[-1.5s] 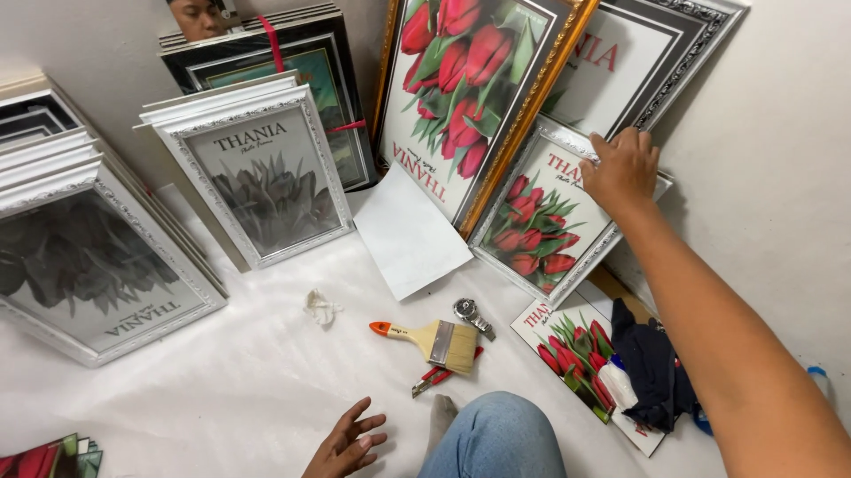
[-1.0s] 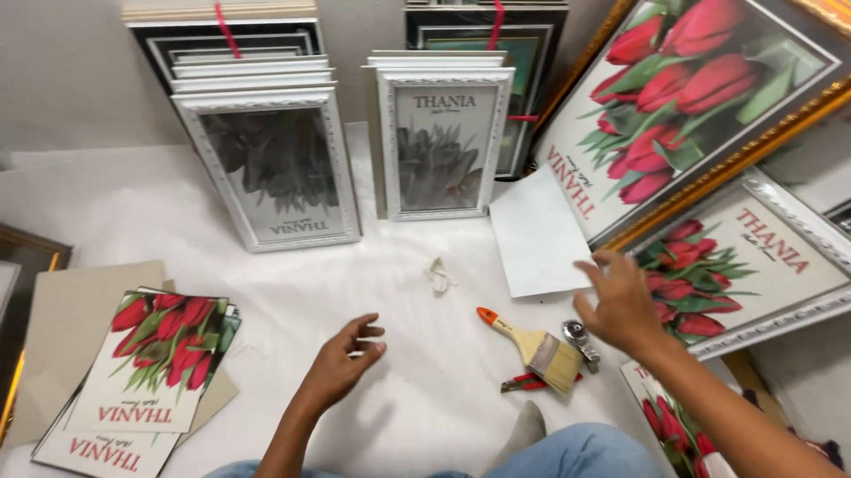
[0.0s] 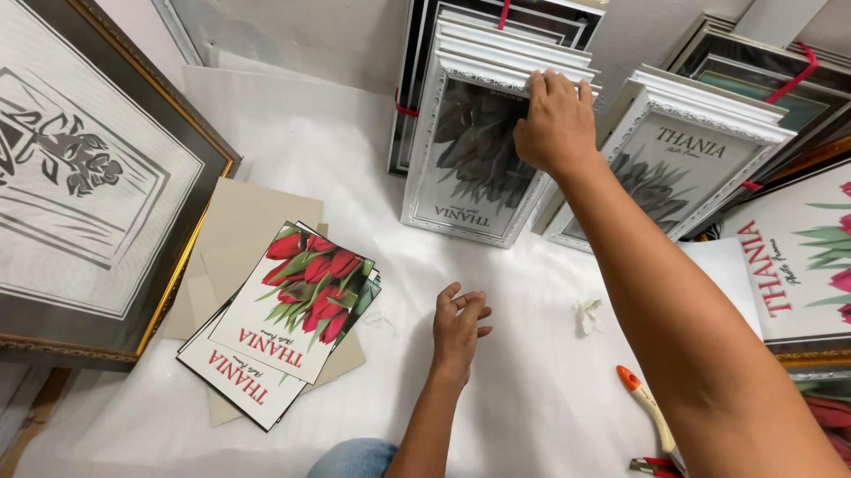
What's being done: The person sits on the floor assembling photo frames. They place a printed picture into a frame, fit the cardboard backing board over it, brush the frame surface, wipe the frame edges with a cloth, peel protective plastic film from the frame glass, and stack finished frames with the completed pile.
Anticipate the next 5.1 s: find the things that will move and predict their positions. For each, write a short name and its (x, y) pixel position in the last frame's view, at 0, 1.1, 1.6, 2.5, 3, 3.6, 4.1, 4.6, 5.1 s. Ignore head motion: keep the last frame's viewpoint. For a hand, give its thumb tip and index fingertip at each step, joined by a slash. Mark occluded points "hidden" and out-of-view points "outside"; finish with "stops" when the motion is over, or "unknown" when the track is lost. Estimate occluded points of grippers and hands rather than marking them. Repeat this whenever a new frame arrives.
white ornate photo frame with grey back: (481, 153) (572, 337) (503, 360) (502, 344) (508, 343) (528, 342) (531, 350) (526, 344) (518, 345)
black-and-white tulip print sheet with white back: (479, 157) (570, 336) (499, 359) (500, 343) (508, 343) (524, 341) (529, 351) (523, 341) (513, 340)
wooden paintbrush with orange tip: (654, 414) (654, 414) (654, 414) (690, 449) (670, 404) (608, 392) (546, 276) (593, 328) (606, 385)
left hand: (479, 299)/(460, 287) (468, 297)/(468, 312) (454, 308)/(445, 326) (449, 342)/(456, 319) (464, 341)/(470, 318) (493, 329)/(494, 312) (495, 340)/(493, 309) (489, 352)/(488, 304) (474, 344)/(474, 303)
right hand: (529, 123)/(538, 75) (686, 359)/(680, 375) (596, 375)/(596, 394) (621, 397)/(628, 382) (656, 393)/(663, 389) (648, 374)/(647, 371) (603, 275)/(603, 276) (603, 323)/(601, 319) (646, 374)/(649, 377)

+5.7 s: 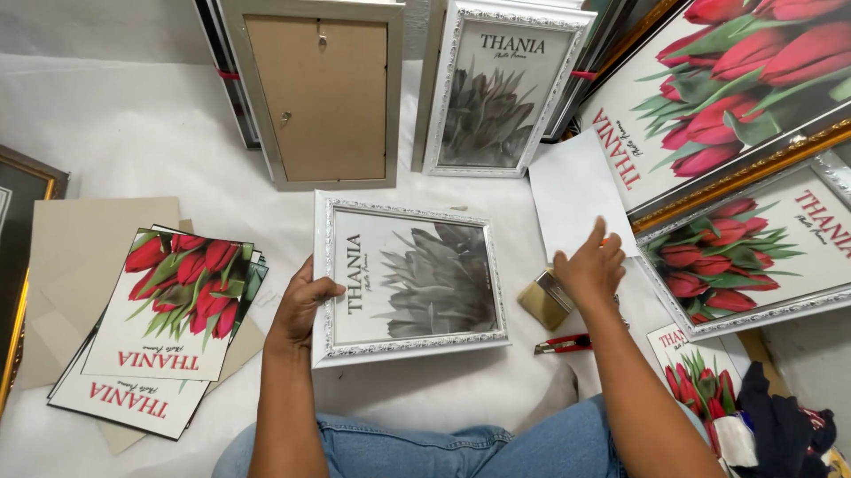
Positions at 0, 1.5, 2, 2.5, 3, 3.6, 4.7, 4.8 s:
white ornate photo frame with grey back: (410, 279) (421, 281) (419, 299) stops
brown cardboard backing board: hidden (421, 280) (419, 298) stops
left hand: (340, 292)/(340, 248) (345, 299)/(324, 273) (343, 314)/(325, 302) (345, 314)/(322, 313) (345, 314)/(325, 317) (346, 316)/(328, 308) (349, 311)/(347, 318) (348, 311)/(347, 317)
right hand: (556, 253)/(596, 228) (507, 278)/(508, 259) (496, 303)/(505, 289) (492, 307)/(502, 300) (487, 303)/(501, 299) (490, 303)/(503, 294) (493, 296)/(502, 293) (494, 296)/(503, 295)

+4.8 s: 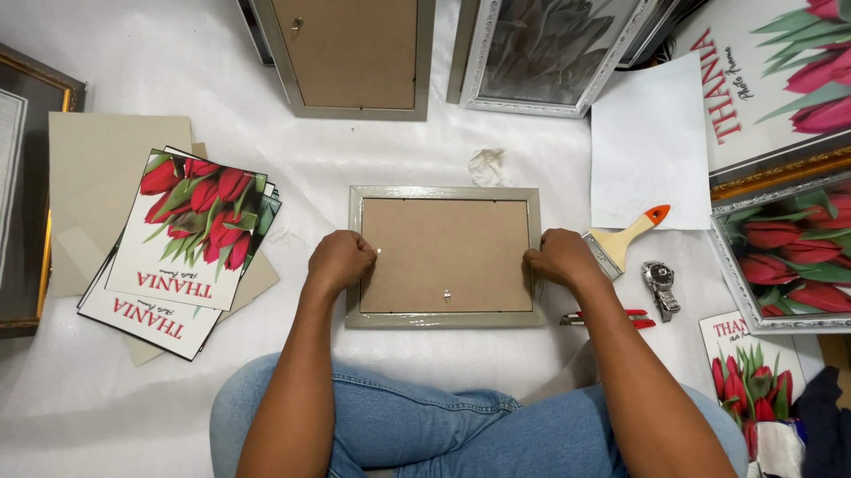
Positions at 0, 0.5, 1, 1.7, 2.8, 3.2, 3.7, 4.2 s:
left hand: (365, 256)/(365, 262) (367, 258)/(367, 264) (368, 262)/(365, 264) (364, 260)/(367, 257) (363, 258)/(355, 255) (400, 315)/(400, 298) (389, 312)/(394, 305) (376, 260)/(368, 259)
right hand: (533, 255)/(545, 253) (531, 257)/(547, 253) (500, 210)/(507, 186) (508, 229)/(519, 200) (505, 330)/(501, 311) (505, 329)/(503, 316) (507, 330)/(503, 313) (521, 283)/(529, 272)

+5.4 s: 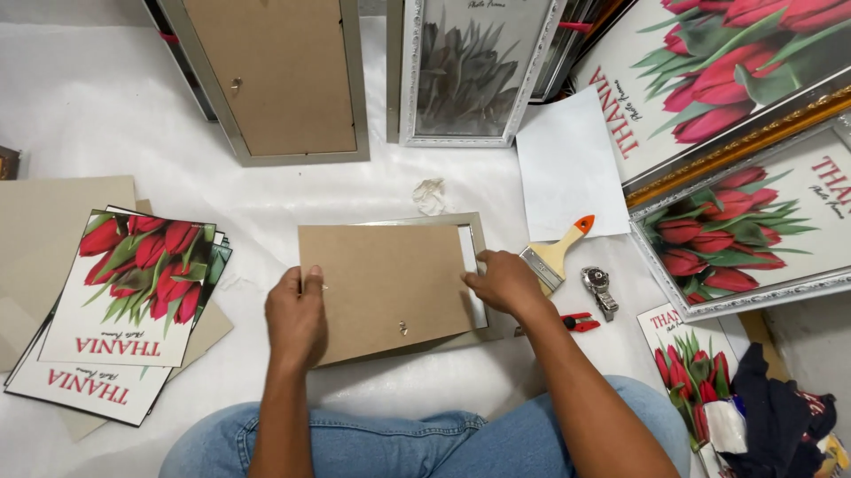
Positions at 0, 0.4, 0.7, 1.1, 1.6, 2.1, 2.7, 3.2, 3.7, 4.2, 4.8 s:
brown cardboard backing board: (387, 289) (374, 266) (387, 248) (116, 254) (45, 259) (101, 237) (125, 193) (146, 195) stops
clear plastic film: hidden hidden hidden (386, 266) (386, 266) (386, 266) (386, 266) (386, 266) (396, 277) (400, 257) (392, 212)
left hand: (315, 278)/(323, 284) (264, 260)/(276, 258) (277, 271)/(299, 268) (29, 327)/(68, 327) (59, 325)/(48, 327) (90, 296)/(85, 298) (105, 246)/(109, 248) (352, 325)/(325, 296) (346, 329)/(341, 329) (390, 311)/(375, 329) (356, 271)/(311, 226)
right hand: (470, 276)/(483, 263) (475, 246)/(469, 247) (488, 220)/(479, 215) (480, 208)/(462, 224) (468, 216)/(454, 233) (485, 213)/(469, 229) (476, 226)/(470, 234) (457, 313)/(471, 290) (450, 312)/(458, 314) (450, 229)/(452, 231) (458, 250)/(477, 213)

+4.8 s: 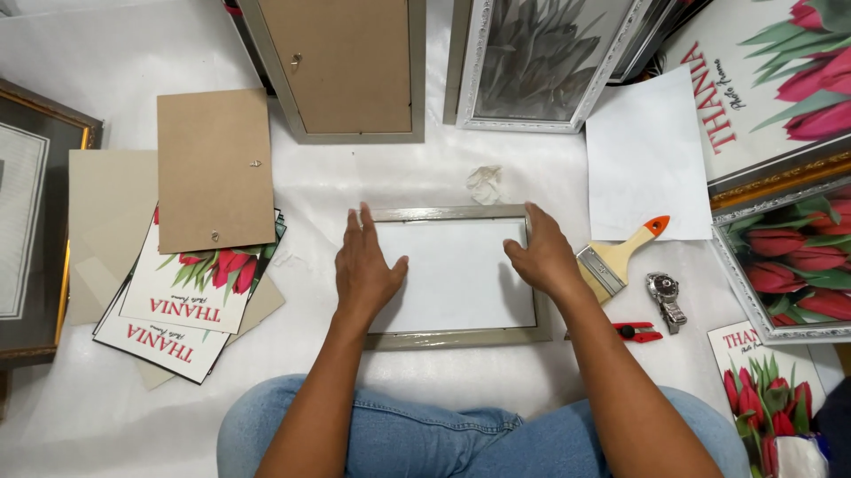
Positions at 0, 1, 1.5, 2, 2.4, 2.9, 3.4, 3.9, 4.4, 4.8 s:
black-and-white tulip print sheet with white back: (452, 275) (452, 275) (452, 275) (446, 296) (453, 297) (467, 258) (457, 235) (598, 130) (692, 127) (646, 156)
left hand: (403, 261)/(361, 211) (371, 269)/(344, 254) (369, 238)/(347, 247) (372, 240)/(349, 235) (390, 264)/(379, 255) (396, 259)/(398, 244) (375, 240)/(379, 232) (374, 228)/(379, 219) (380, 246)/(365, 233) (373, 265)/(354, 248)
right hand: (511, 246)/(536, 207) (523, 269)/(539, 253) (509, 266)/(512, 237) (497, 300)/(509, 261) (513, 293)/(512, 298) (535, 269)/(525, 257) (550, 227)/(573, 200) (676, 195)/(673, 184) (700, 205)/(692, 204) (621, 235)/(671, 248)

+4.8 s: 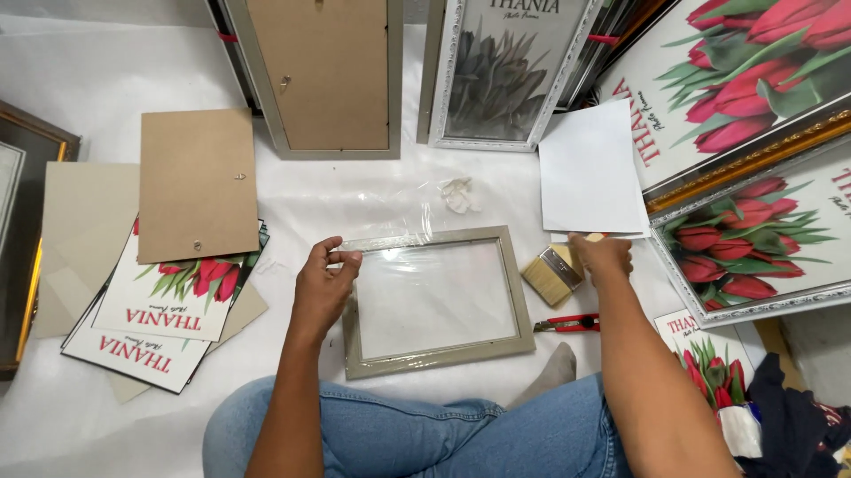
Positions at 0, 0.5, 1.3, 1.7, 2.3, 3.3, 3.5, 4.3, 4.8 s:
wooden paintbrush with orange tip: (564, 267) (585, 299) (459, 224) (398, 286) (418, 285) (421, 264) (387, 267) (453, 221) (478, 208)
left hand: (359, 255)/(339, 245) (363, 289)/(352, 286) (365, 250)/(335, 223) (348, 263)/(325, 264) (349, 266)/(330, 276) (345, 267)/(334, 276) (349, 266)/(337, 275) (354, 260)/(337, 269) (354, 256)/(337, 272)
right hand: (569, 236)/(611, 247) (602, 255)/(622, 266) (472, 248)/(469, 246) (409, 299)/(400, 291) (431, 299)/(420, 294) (445, 286)/(435, 279) (399, 281)/(394, 271) (474, 250)/(466, 239) (497, 237)/(493, 232)

